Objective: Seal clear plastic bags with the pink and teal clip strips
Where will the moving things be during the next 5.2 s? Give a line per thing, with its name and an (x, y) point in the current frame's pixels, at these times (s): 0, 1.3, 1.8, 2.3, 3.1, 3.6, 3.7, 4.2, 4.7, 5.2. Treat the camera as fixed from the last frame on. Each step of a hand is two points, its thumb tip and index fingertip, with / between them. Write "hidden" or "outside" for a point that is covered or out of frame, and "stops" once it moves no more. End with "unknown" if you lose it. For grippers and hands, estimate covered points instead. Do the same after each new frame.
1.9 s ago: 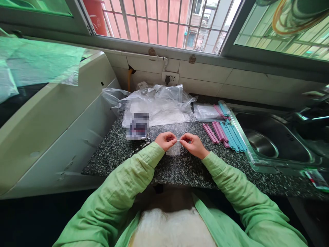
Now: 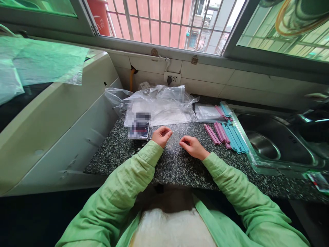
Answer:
small clear plastic bag: (172, 144) (172, 145) (174, 146) (175, 144) (177, 142) (175, 139) (175, 139) (175, 137) (175, 137) (176, 142)
pink sealing clip: (210, 134) (210, 134) (210, 134) (210, 134) (209, 131) (208, 130) (208, 130) (207, 133) (201, 131) (183, 135)
left hand: (174, 132)/(170, 133) (174, 134)/(171, 134) (177, 138)/(174, 139) (178, 138)/(175, 138) (177, 135)/(174, 137) (175, 135)/(173, 136) (175, 135)/(173, 136) (174, 135)/(173, 136) (173, 132)/(174, 134) (177, 135)/(177, 135)
right hand: (180, 143)/(181, 146) (178, 146)/(179, 148) (179, 143)/(180, 145) (181, 140)/(182, 143) (193, 131)/(193, 133) (208, 131)/(211, 132) (207, 132)/(210, 132) (207, 132)/(210, 133) (201, 132)/(203, 133) (186, 138)/(185, 137)

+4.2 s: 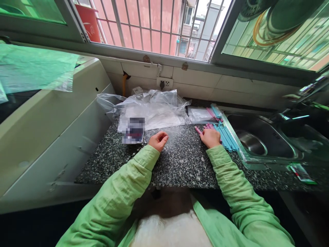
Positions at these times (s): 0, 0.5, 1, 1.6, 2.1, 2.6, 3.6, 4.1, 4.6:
small clear plastic bag: (170, 140) (170, 140) (171, 144) (171, 147) (171, 148) stops
pink sealing clip: (200, 134) (194, 132) (178, 137) (175, 139) stops
right hand: (200, 134)/(204, 134) (195, 133)/(197, 134) (180, 140)/(180, 139) (177, 143)/(177, 142) (176, 144)/(176, 143) (175, 145)/(178, 145) stops

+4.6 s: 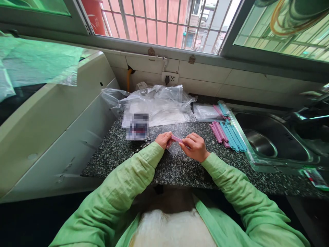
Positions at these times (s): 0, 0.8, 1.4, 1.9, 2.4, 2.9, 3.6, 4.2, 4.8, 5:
small clear plastic bag: (174, 148) (174, 147) (174, 147) (172, 144) (173, 143) (173, 142) (172, 138) (172, 137) stops
pink sealing clip: (178, 139) (178, 139) (178, 138) (177, 136) (178, 136) (178, 135) (180, 135) (183, 134) (186, 134) (187, 133)
left hand: (174, 129)/(175, 140) (174, 129)/(174, 139) (174, 128)/(173, 138) (171, 127)/(169, 135) (171, 126)/(170, 135) (170, 125)/(169, 134) (167, 124)/(168, 132) (165, 124)/(167, 131) stops
right hand: (180, 143)/(183, 145) (181, 143)/(183, 145) (180, 143)/(183, 142) (182, 141)/(184, 139) (183, 140)/(184, 138) (185, 139)/(185, 137) (188, 138)/(188, 135) (190, 136)/(191, 135) stops

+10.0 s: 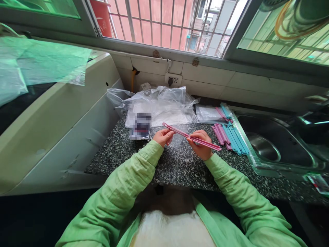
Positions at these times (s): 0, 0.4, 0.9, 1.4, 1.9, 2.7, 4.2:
pink sealing clip: (190, 137) (188, 138) (186, 137) (185, 137) (180, 135) (176, 132) (175, 131)

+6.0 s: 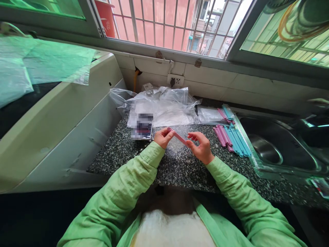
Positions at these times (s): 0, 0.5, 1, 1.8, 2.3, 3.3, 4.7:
small clear plastic bag: (177, 141) (177, 144) (177, 145) (177, 145) (177, 145) (178, 146) (185, 138)
pink sealing clip: (179, 137) (179, 139) (179, 139) (179, 140) (179, 139) (180, 139) (188, 133)
left hand: (176, 131)/(173, 135) (180, 135)/(176, 138) (178, 135)/(176, 139) (179, 135)/(176, 139) (179, 134)/(176, 139) (179, 134)/(176, 140) (183, 140)/(175, 145)
right hand: (187, 141)/(188, 136) (183, 144)/(183, 145) (183, 144)/(183, 146) (183, 144)/(183, 145) (183, 144)/(183, 145) (184, 143)/(185, 144) (192, 135)/(191, 137)

